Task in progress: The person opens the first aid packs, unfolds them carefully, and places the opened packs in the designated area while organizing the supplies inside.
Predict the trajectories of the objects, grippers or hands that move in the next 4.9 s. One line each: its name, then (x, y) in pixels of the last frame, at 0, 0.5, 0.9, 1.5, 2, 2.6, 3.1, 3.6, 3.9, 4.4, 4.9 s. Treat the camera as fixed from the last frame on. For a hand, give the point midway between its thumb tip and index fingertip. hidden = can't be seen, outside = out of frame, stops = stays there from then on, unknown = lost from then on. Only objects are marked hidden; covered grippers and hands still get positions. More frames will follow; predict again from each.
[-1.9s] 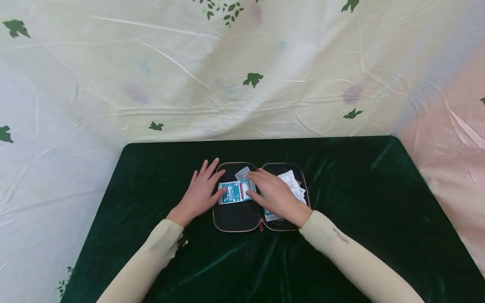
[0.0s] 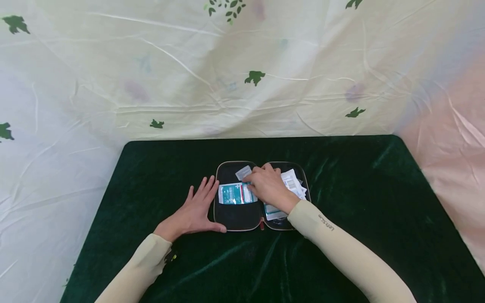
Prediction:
teal and white first aid packet: (237, 194) (237, 194) (238, 194) (238, 197) (238, 198) (238, 199) (238, 198) (238, 199) (238, 202) (238, 206) (238, 208)
right hand: (245, 185) (241, 182) (237, 182) (237, 184) (238, 189) (239, 190) (238, 191) (236, 191) (234, 194) (234, 197) (235, 198)

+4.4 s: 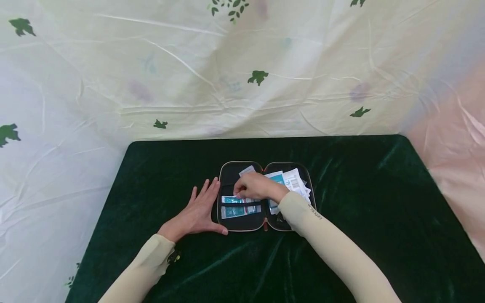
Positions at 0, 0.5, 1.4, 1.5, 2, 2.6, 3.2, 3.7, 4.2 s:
right hand: (237, 197) (238, 198) (247, 200) (247, 202) (247, 199) (252, 199) (254, 203) stops

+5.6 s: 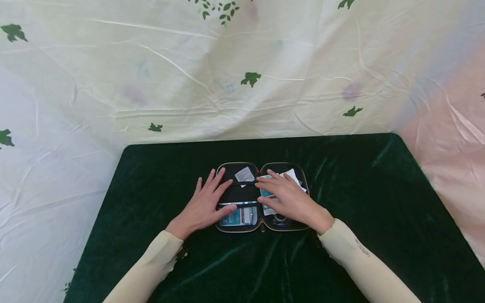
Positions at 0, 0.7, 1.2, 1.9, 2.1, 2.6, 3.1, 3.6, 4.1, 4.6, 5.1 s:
small white sachet: (244, 176) (244, 176) (244, 176) (244, 176) (242, 177) (243, 176) (236, 177) (236, 179) (236, 176) stops
left hand: (235, 192) (244, 194) (247, 193) (245, 192) (242, 192) (249, 190) (242, 190) (240, 180) (236, 174) (237, 178) (230, 198)

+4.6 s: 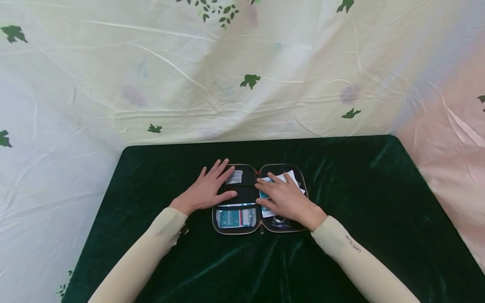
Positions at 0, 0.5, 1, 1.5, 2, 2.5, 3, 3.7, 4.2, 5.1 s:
teal and white first aid packet: (269, 195) (269, 195) (269, 195) (269, 193) (272, 191) (272, 187) (270, 187) (264, 184) (248, 184) (237, 188)
left hand: (236, 179) (229, 199) unknown
right hand: (257, 193) (268, 189) (276, 187) (273, 189) (277, 189) (280, 184) (276, 181) (268, 174) (253, 174) (241, 176)

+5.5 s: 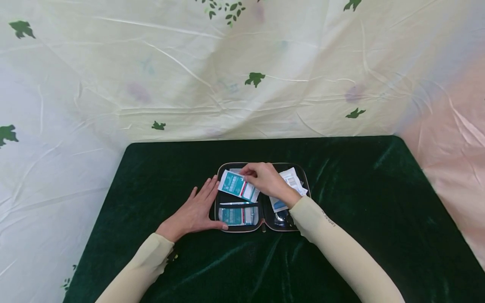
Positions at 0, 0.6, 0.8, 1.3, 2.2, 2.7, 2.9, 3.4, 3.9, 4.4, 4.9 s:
teal and white first aid packet: (239, 186) (239, 191) (239, 192) (239, 196) (239, 196) (240, 196) (239, 199) (239, 199) (239, 204) stops
right hand: (243, 176) (240, 181) (239, 182) (239, 185) (234, 187) (233, 189) (233, 193) (234, 189) (237, 195) stops

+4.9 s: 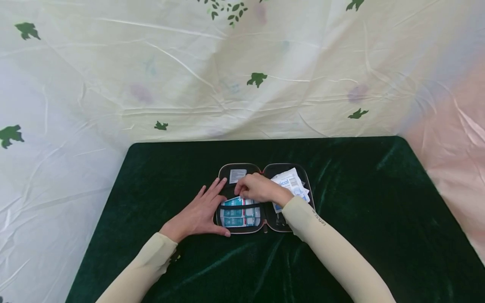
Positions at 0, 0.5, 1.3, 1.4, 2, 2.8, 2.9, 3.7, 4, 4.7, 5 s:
right hand: (239, 194) (236, 199) (234, 201) (233, 201) (238, 200) (242, 199) (241, 200) (243, 200) (242, 200) (249, 193) (259, 191)

